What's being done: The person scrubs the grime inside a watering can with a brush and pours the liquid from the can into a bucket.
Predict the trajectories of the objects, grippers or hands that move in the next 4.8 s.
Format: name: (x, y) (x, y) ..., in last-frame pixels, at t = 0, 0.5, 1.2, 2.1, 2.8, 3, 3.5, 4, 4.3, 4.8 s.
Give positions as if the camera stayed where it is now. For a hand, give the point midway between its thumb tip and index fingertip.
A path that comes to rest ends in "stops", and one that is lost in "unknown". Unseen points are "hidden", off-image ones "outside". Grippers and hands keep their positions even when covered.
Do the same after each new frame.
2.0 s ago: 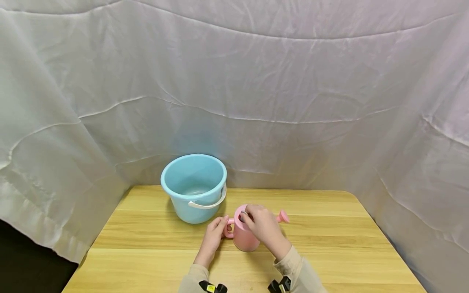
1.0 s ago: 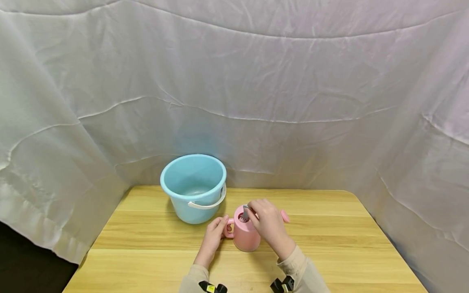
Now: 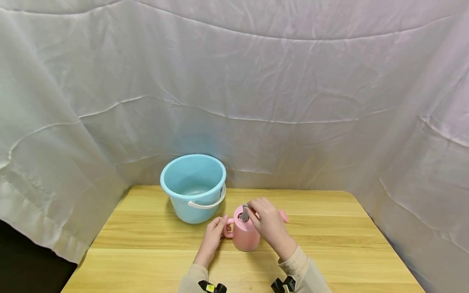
blue-gray scrub brush: (245, 212) (245, 211) (245, 209) (246, 207) (248, 205) (249, 204) (250, 204) (254, 204) (260, 207) (267, 211)
right hand: (247, 209) (249, 206) (247, 202) (247, 198) (250, 194) (252, 194) (254, 194) (265, 193) (276, 197) (290, 208)

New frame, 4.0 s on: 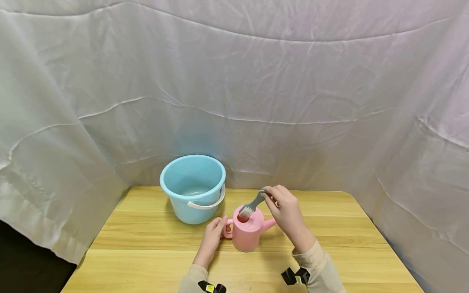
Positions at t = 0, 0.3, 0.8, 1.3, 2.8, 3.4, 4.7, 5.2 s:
blue-gray scrub brush: (254, 204) (260, 207) (266, 211) (269, 215) (274, 216) (289, 212) (317, 221) (314, 228)
right hand: (264, 193) (275, 197) (289, 208) (293, 214) (300, 219) (314, 216) (339, 230) (335, 235)

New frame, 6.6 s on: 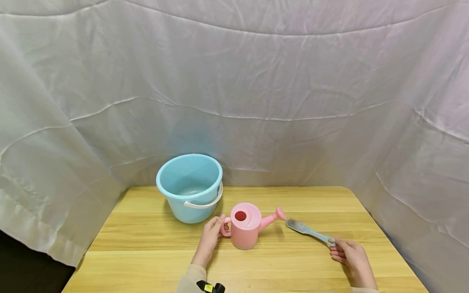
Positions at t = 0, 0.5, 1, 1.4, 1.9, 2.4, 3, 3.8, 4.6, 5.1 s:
pink watering can: (245, 230) (245, 229) (245, 229) (245, 229) (245, 230) (245, 229) (245, 230) (245, 230) (241, 221) (234, 215)
blue-gray scrub brush: (311, 232) (309, 234) (301, 230) stops
left hand: (226, 221) (226, 222) (226, 221) (226, 221) (226, 221) (226, 221) (226, 222) (229, 222) (223, 213) (215, 206)
right hand: (334, 241) (337, 243) (340, 242) (340, 241) (332, 231) (315, 227) (302, 229) (297, 230) (294, 223) (284, 212)

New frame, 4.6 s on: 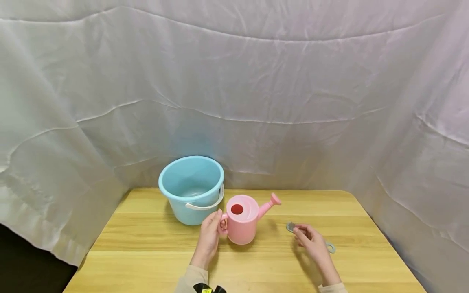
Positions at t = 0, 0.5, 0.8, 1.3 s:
pink watering can: (242, 223) (235, 216) (227, 211) (209, 207)
left hand: (224, 215) (216, 208) (207, 205) (185, 199)
right hand: (295, 226) (284, 215) (275, 209) (261, 199)

